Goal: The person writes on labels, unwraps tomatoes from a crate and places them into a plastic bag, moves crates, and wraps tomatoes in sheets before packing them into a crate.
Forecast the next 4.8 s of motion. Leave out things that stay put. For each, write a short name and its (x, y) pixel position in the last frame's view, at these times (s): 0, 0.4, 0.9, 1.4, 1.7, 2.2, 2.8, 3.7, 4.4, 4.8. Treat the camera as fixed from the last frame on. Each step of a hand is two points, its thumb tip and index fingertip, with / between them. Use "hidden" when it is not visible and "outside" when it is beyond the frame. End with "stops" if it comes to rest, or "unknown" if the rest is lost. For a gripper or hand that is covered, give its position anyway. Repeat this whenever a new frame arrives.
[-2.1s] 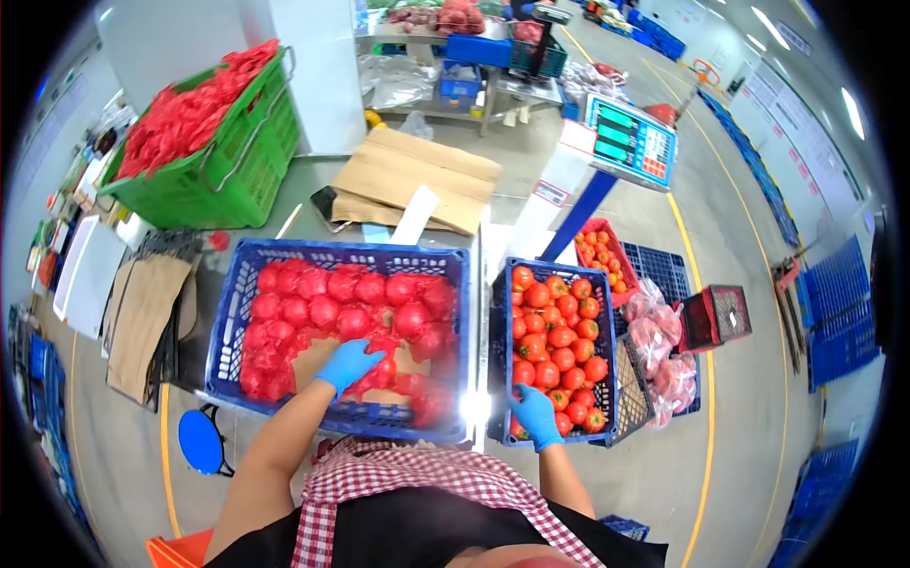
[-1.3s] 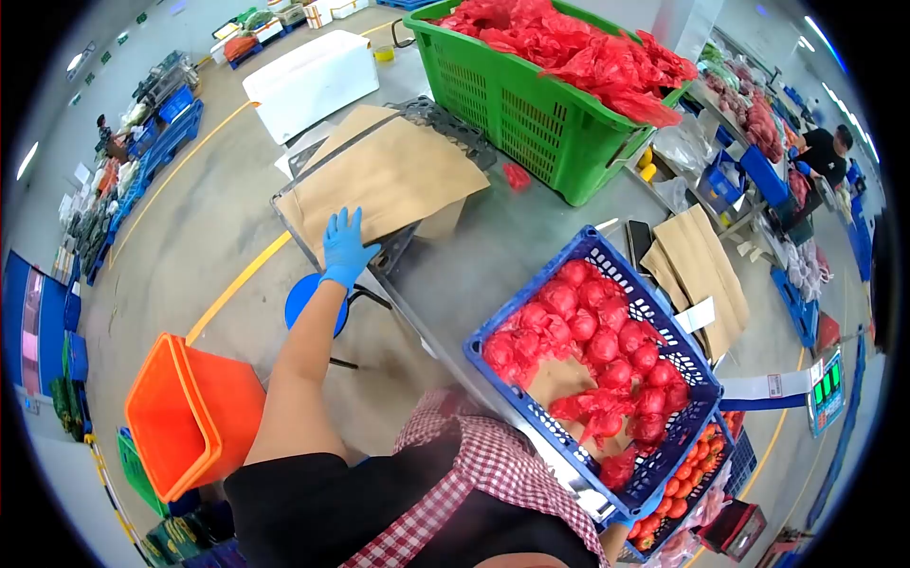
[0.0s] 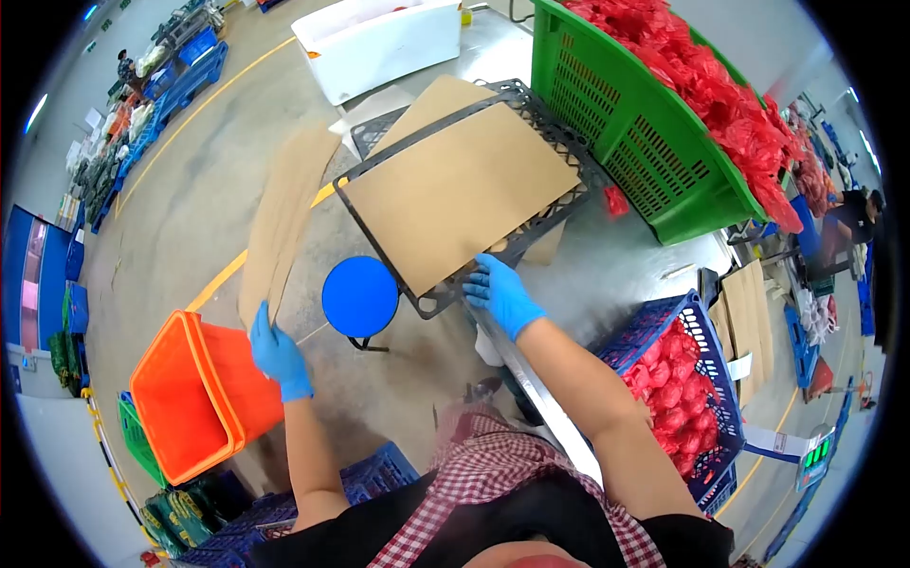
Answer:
wrinkled brown cardboard sheet: (284, 216) (283, 266) (292, 268) (285, 275) (283, 243) (318, 203) (286, 226) (469, 168) stops
flat brown cardboard sheet: (458, 192) (455, 193) (462, 183) (504, 188) (529, 172) (533, 191) (526, 162) (747, 435) (741, 567) (687, 546)
black plastic lattice crate lid: (458, 202) (457, 204) (462, 196) (460, 184) (470, 187) (470, 210) (464, 184) (603, 410) (706, 395) (761, 321)
left hand: (272, 321)/(262, 302) (279, 360)/(271, 345) (282, 361)/(276, 347) (275, 366)/(269, 351) (267, 344)/(260, 329) (287, 307)/(280, 293) (273, 326)/(266, 312) (609, 416)/(618, 381) (708, 539)/(725, 500) (757, 479)/(767, 449)
right hand: (479, 254)/(473, 266) (430, 257)/(437, 268) (445, 241)/(444, 244) (489, 244)/(487, 241) (540, 211)/(535, 207) (566, 242)/(564, 234) (586, 202)/(581, 192) (735, 542)/(747, 515) outside outside

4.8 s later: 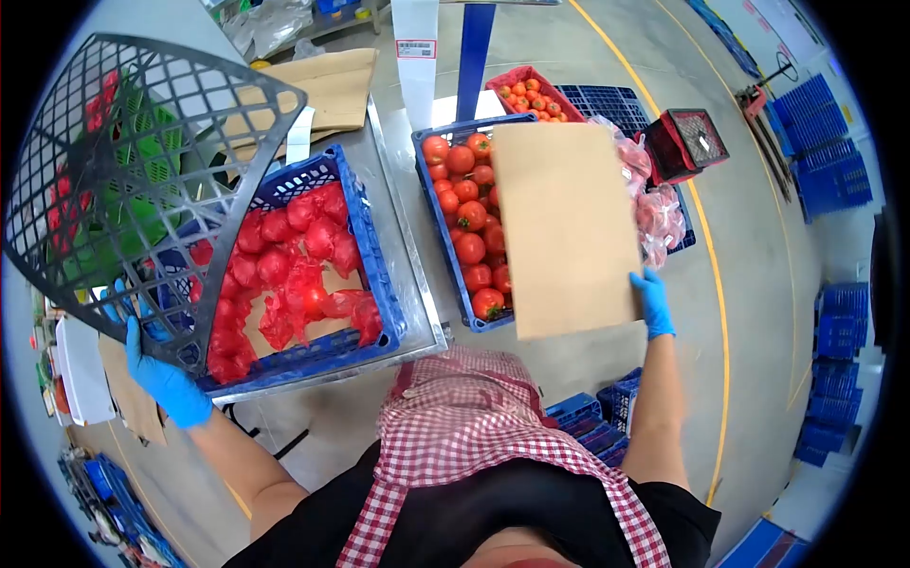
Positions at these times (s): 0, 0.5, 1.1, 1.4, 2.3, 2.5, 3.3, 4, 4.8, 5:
flat brown cardboard sheet: (569, 227) (503, 211) stops
black plastic lattice crate lid: (149, 192) (177, 221) (526, 185) (511, 215) (503, 229) (506, 239) (510, 246) (497, 237) (490, 221) (493, 222)
left hand: (132, 319)/(120, 296) (189, 412)/(163, 381) (515, 291)/(499, 261) (485, 261)/(471, 258) (433, 151)/(417, 137) (435, 123)/(427, 119) (428, 117)/(420, 114) (438, 205)/(428, 211) (450, 274)/(452, 286) (461, 307)/(460, 317)
right hand: (630, 275)/(628, 266) (561, 241)/(562, 231) (634, 186)/(625, 183) (597, 207)/(599, 196) (541, 128)/(544, 105) (505, 106)/(506, 97) (506, 109)/(509, 91) (568, 192)/(566, 196) (584, 237)/(581, 244) (591, 264)/(585, 267)

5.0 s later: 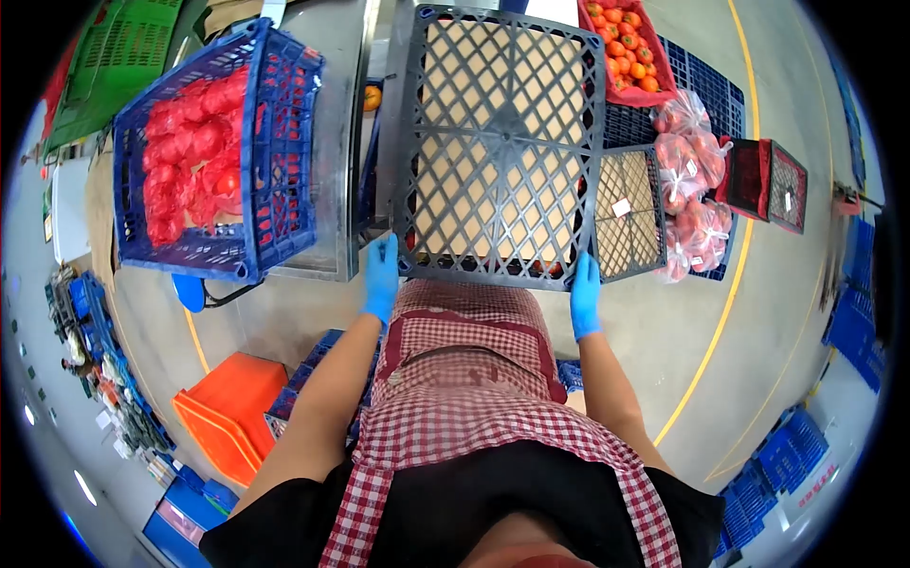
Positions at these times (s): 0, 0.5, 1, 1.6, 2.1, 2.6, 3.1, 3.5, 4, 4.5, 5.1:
black plastic lattice crate lid: (503, 145) (500, 136) (495, 141) (448, 136) outside stops
white pen: (182, 51) (182, 51) (182, 51) (182, 51) (182, 51) (172, 57) outside outside outside outside outside
strip of white labels on blue backing: (273, 10) (273, 10) (273, 10) (273, 10) (273, 10) (273, 10) (264, 6) (302, 22) (337, 2) (333, 13) (334, 12)
left hand: (392, 238)/(393, 246) (431, 269)/(430, 261) (416, 270)/(421, 274) (127, 192)/(140, 173) (166, 63)/(167, 62) (175, 55)/(177, 59) outside outside outside (264, 10)/outside (263, 15)/outside
right hand: (582, 257)/(576, 254) (515, 279)/(506, 276) (522, 281)/(513, 293) (422, 272)/(415, 260) (319, 255)/(327, 244) (184, 76)/(198, 53) outside outside outside outside outside

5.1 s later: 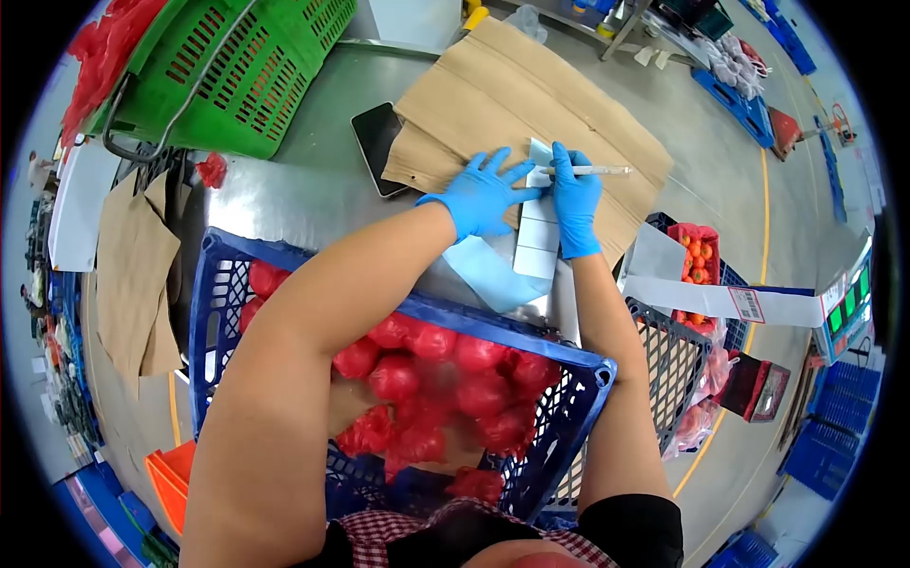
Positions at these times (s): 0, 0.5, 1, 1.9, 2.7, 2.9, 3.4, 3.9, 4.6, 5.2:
white pen: (586, 170) (575, 173) (578, 175) (584, 176) (600, 190) (585, 189) (582, 191) (585, 194) (580, 198) (570, 198)
strip of white labels on blue backing: (537, 230) (542, 229) (545, 227) (543, 230) (531, 231) (518, 225) (518, 226) (518, 227) (527, 231) hidden
right hand: (557, 147)/(551, 164) (543, 152)/(539, 162) (549, 158)/(547, 168) (560, 158)/(556, 168) (575, 157)/(565, 160) (569, 159)/(568, 160) (571, 166)/(564, 173) (570, 166)/(561, 178) (561, 170)/(553, 182) (551, 174)/(548, 185)

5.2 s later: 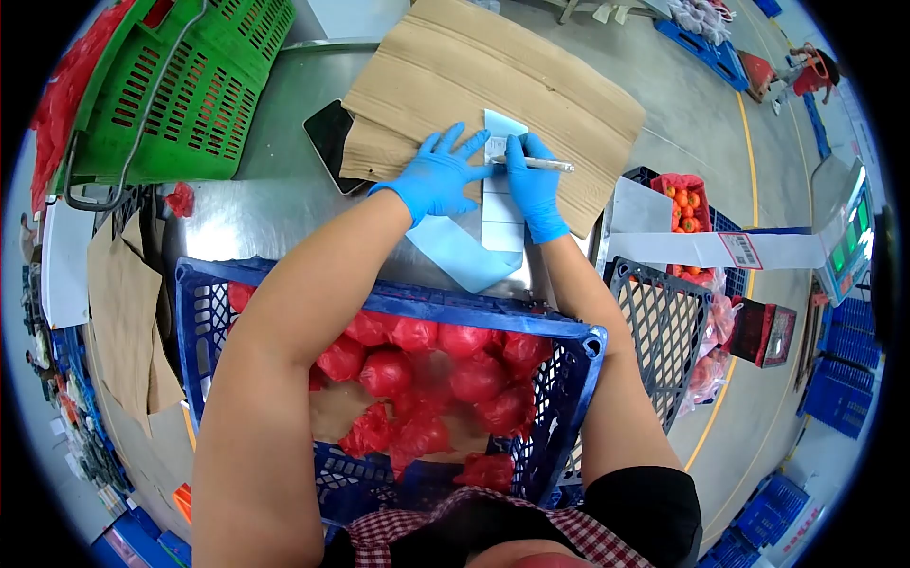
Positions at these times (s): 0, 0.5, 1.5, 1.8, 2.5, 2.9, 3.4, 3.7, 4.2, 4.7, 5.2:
white pen: (535, 163) (535, 164) (538, 164) (539, 165) (543, 165) (542, 166) (565, 168) stops
strip of white labels on blue backing: hidden hidden (501, 204) (501, 204) (500, 204) (500, 204) (505, 204) (513, 201) (521, 204) (504, 202) hidden
right hand: (510, 141)/(510, 154) (512, 139)/(512, 153) (518, 139)/(517, 153) (522, 139)/(521, 154) (524, 139)/(522, 155) (524, 140)/(524, 157) (544, 139)/(538, 151) stops

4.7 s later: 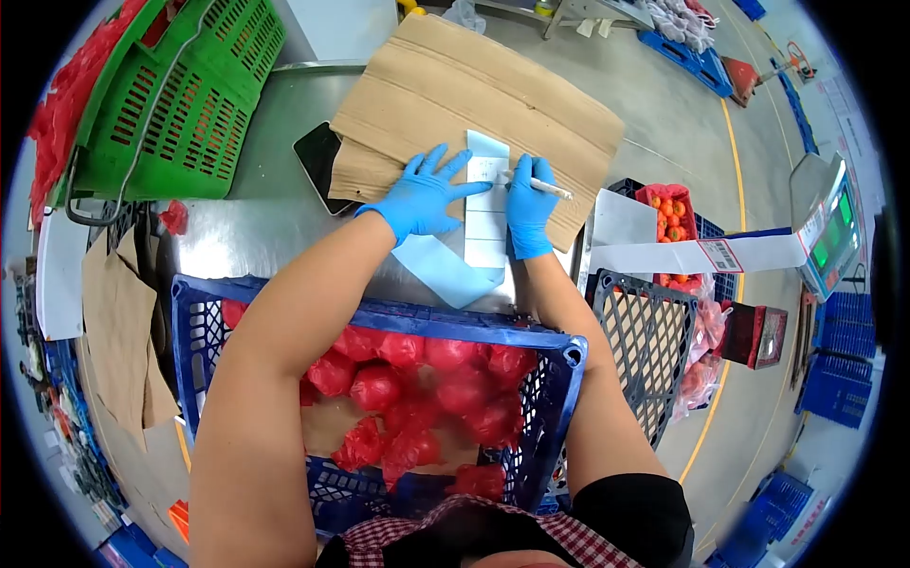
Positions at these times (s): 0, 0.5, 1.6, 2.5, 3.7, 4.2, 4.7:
white pen: (540, 186) (542, 188) (540, 190) (539, 188) (687, 380) (722, 381) (710, 369)
strip of white labels on blue backing: (485, 220) hidden (484, 222) hidden (615, 292) stops
long white strip with red-bordered barcode labels: (719, 256) (719, 256) (719, 256) (719, 256) (719, 256) (709, 277) (717, 290)
right hand: (523, 159)/(517, 174) (527, 160)/(521, 175) (521, 164)/(515, 177) (520, 166)/(518, 182) (684, 361)/(686, 343) (722, 352)/(731, 334) (710, 341)/(717, 326)

